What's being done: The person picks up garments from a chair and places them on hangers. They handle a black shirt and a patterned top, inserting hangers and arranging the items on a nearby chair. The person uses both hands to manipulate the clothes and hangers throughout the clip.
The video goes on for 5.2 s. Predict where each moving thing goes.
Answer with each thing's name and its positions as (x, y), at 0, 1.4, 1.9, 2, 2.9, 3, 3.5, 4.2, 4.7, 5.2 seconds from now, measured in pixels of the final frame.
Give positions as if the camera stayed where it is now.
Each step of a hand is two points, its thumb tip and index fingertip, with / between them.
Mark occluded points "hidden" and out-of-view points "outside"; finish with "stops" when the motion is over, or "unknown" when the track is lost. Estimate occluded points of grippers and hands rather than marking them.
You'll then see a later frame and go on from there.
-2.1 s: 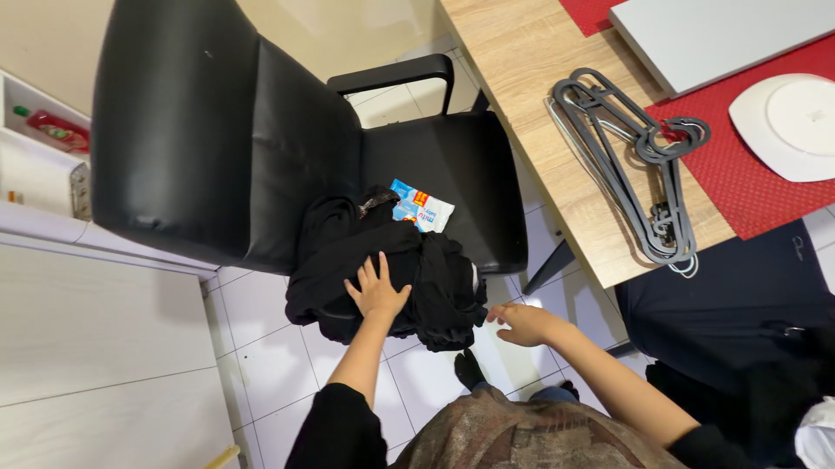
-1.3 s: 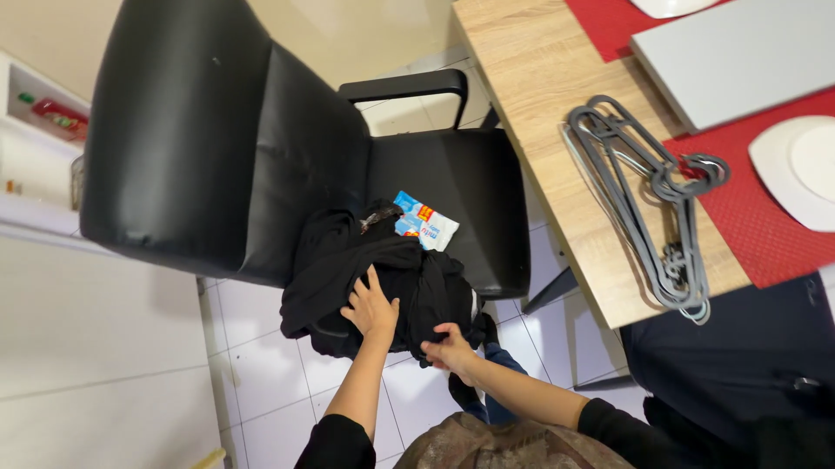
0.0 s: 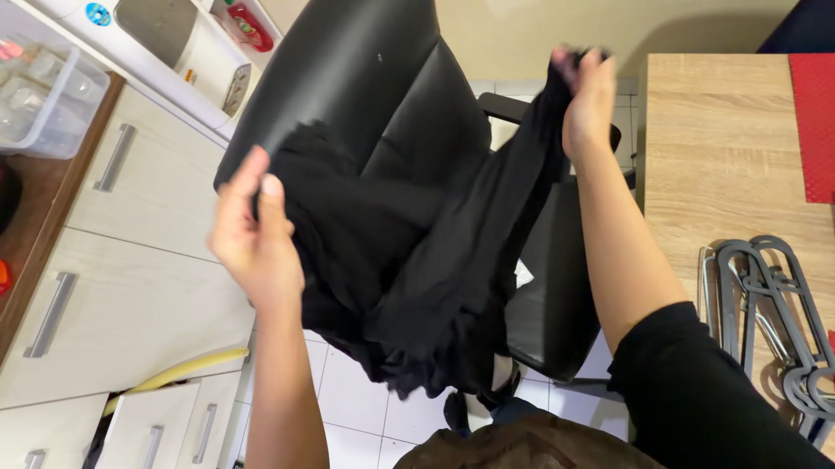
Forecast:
black shirt: (417, 261) outside outside outside outside outside outside outside outside outside
dark gray plastic hanger: (776, 326) (776, 326) (776, 326) (776, 326) (776, 326) (776, 326) (749, 383) outside outside outside
left hand: (271, 178)/(258, 152) outside/(512, 459) outside outside outside/(609, 456) outside outside outside outside outside/(573, 463)
right hand: (595, 54)/(584, 53) outside outside outside outside (781, 454)/(810, 452) (755, 422)/(757, 428) outside outside outside

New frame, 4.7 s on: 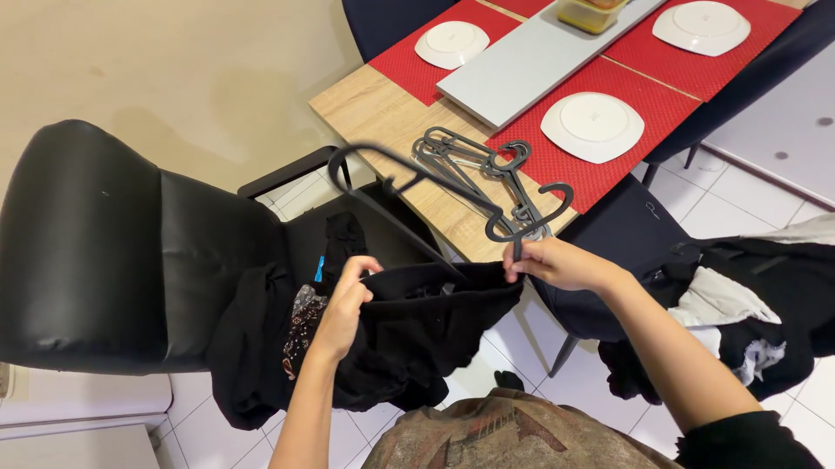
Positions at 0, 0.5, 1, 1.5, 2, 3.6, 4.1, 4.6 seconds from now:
black shirt: (431, 326) (417, 343) (442, 349) (475, 360) (478, 346) (802, 457) (824, 305) (819, 262)
dark gray plastic hanger: (450, 221) (429, 233) (471, 301) (485, 334) (499, 329) hidden (779, 200) hidden
left hand: (369, 290)/(382, 272) (341, 287)/(351, 251) (346, 314)/(341, 301) (384, 327)/(383, 324) (430, 293)/(421, 301) (577, 395)/(581, 386) (628, 323)/(637, 301) (493, 307)/(478, 289)
right hand: (515, 270)/(512, 269) (481, 254)/(471, 260) (525, 308)/(515, 310) (537, 334)/(533, 332) (517, 339)/(522, 337) outside (816, 162)/(829, 178) (594, 195)/(588, 187)

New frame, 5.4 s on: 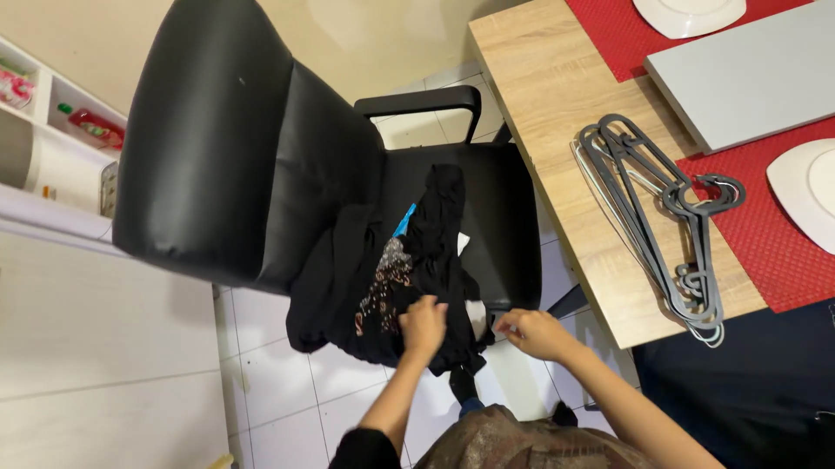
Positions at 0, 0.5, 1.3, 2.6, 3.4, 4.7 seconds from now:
dark patterned top: (388, 287) (388, 287) (388, 287) (388, 287) (480, 319) (637, 398)
large black garment: (329, 284) (329, 284) (294, 257) (425, 225) (397, 286) (414, 291)
small black garment: (440, 215) (471, 214) (452, 199) stops
left hand: (445, 304)/(435, 299) (455, 256)/(443, 229) (227, 241)/(217, 224) (377, 262)/(372, 245) (322, 220)/(341, 210) (552, 351)/(566, 310)
right hand: (508, 333)/(502, 327) (502, 219)/(488, 194) (393, 302)/(394, 254) (500, 127)/(475, 139) (438, 316)/(440, 290) (791, 360)/outside

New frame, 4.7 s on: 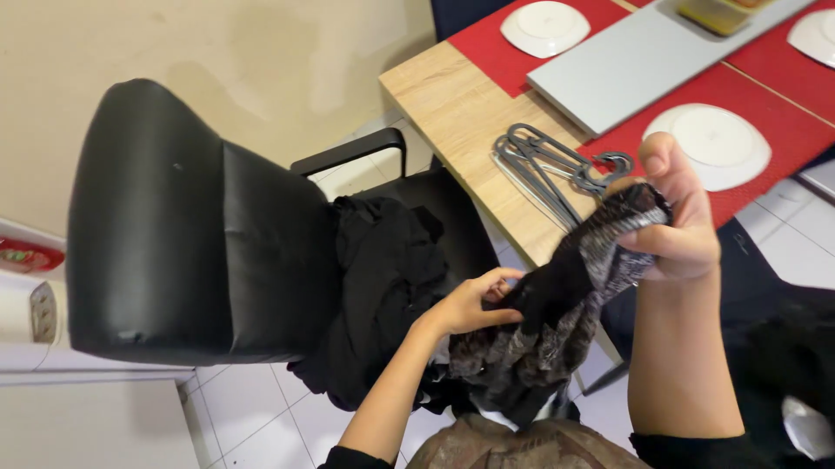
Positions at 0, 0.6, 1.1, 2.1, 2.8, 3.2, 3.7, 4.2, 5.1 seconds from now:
dark patterned top: (555, 306) (651, 311) (625, 373) (587, 320) (603, 354) (608, 335) (764, 410) (808, 387) outside
dark gray plastic hanger: (564, 176) (564, 176) (578, 195) (666, 232) (601, 306) (759, 156) (706, 182) outside outside
left hand: (512, 320)/(516, 283) (517, 245)/(507, 234) (585, 316)/(569, 332) (531, 289)/(502, 233) (531, 296)/(538, 240) (582, 253)/(510, 180) (621, 299)/(604, 255) (618, 364)/(614, 341) (656, 373)/(675, 343)
right hand: (632, 239)/(659, 163) (740, 298)/(744, 261) (606, 222)/(624, 208) (749, 223)/(741, 223) (674, 304)/(678, 298) (747, 272)/(765, 267) (708, 294)/(735, 275) outside outside

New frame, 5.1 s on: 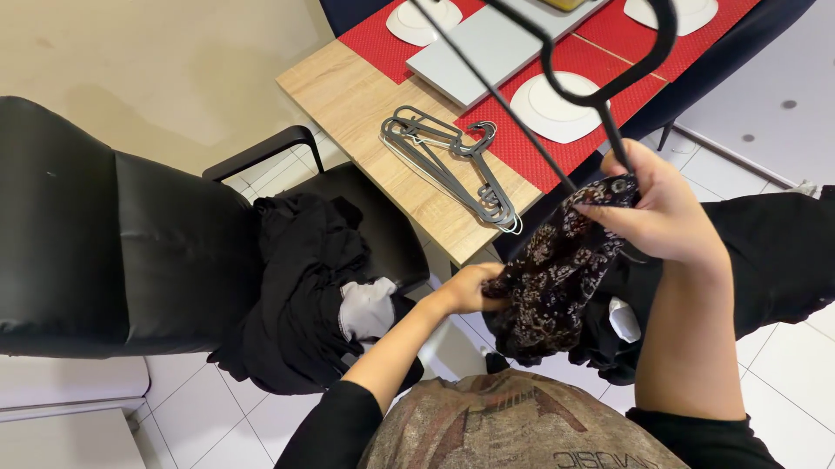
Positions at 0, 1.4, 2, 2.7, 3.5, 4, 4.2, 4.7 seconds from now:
dark patterned top: (558, 274) (493, 249) (406, 271) (402, 275) (395, 283) (389, 306) (394, 319) (426, 303)
dark gray plastic hanger: (555, 98) (612, 116) (482, 230) (435, 264) (410, 189) (389, 223) (389, 251) (396, 283)
left hand: (505, 305)/(517, 277) (356, 207)/(344, 208) (369, 202)/(362, 192) (416, 237)/(410, 228) (354, 219)/(351, 230) (331, 262)/(335, 271) (332, 283)/(331, 293) (352, 301)/(335, 300)
right hand: (584, 210)/(613, 184) (596, 215)/(635, 195) (537, 262)/(555, 279) (460, 276)/(472, 285) (424, 268)/(427, 252) (400, 326)/(398, 306) (426, 308)/(424, 290) (510, 235)/(523, 233)

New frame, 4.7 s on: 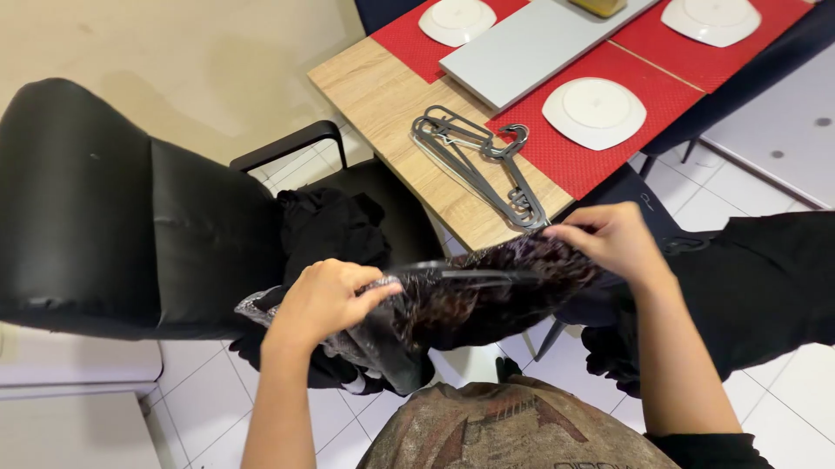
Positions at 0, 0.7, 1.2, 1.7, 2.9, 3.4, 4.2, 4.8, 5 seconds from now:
dark patterned top: (450, 300) (476, 294) (540, 302) (694, 441) (723, 299) stops
dark gray plastic hanger: (437, 274) (496, 262) (587, 264) hidden hidden hidden hidden hidden hidden
large black garment: (320, 248) (320, 248) (320, 248) (320, 248) (320, 248) (320, 248) (294, 240) (323, 257) (360, 263)
left hand: (394, 289)/(375, 286) (438, 263)/(443, 257) (443, 294)/(448, 242) (600, 375)/(646, 316) (545, 297)/(517, 277) (393, 294)/(369, 286) (348, 308)/(354, 306) (319, 261)/(314, 257) (370, 259)/(365, 274)
right hand: (550, 233)/(562, 232) (501, 261)/(508, 271) (659, 252)/(636, 273) outside (590, 186)/(587, 181) (480, 208)/(475, 205) (380, 252)/(384, 269) (404, 259)/(394, 254) (459, 278)/(447, 271)

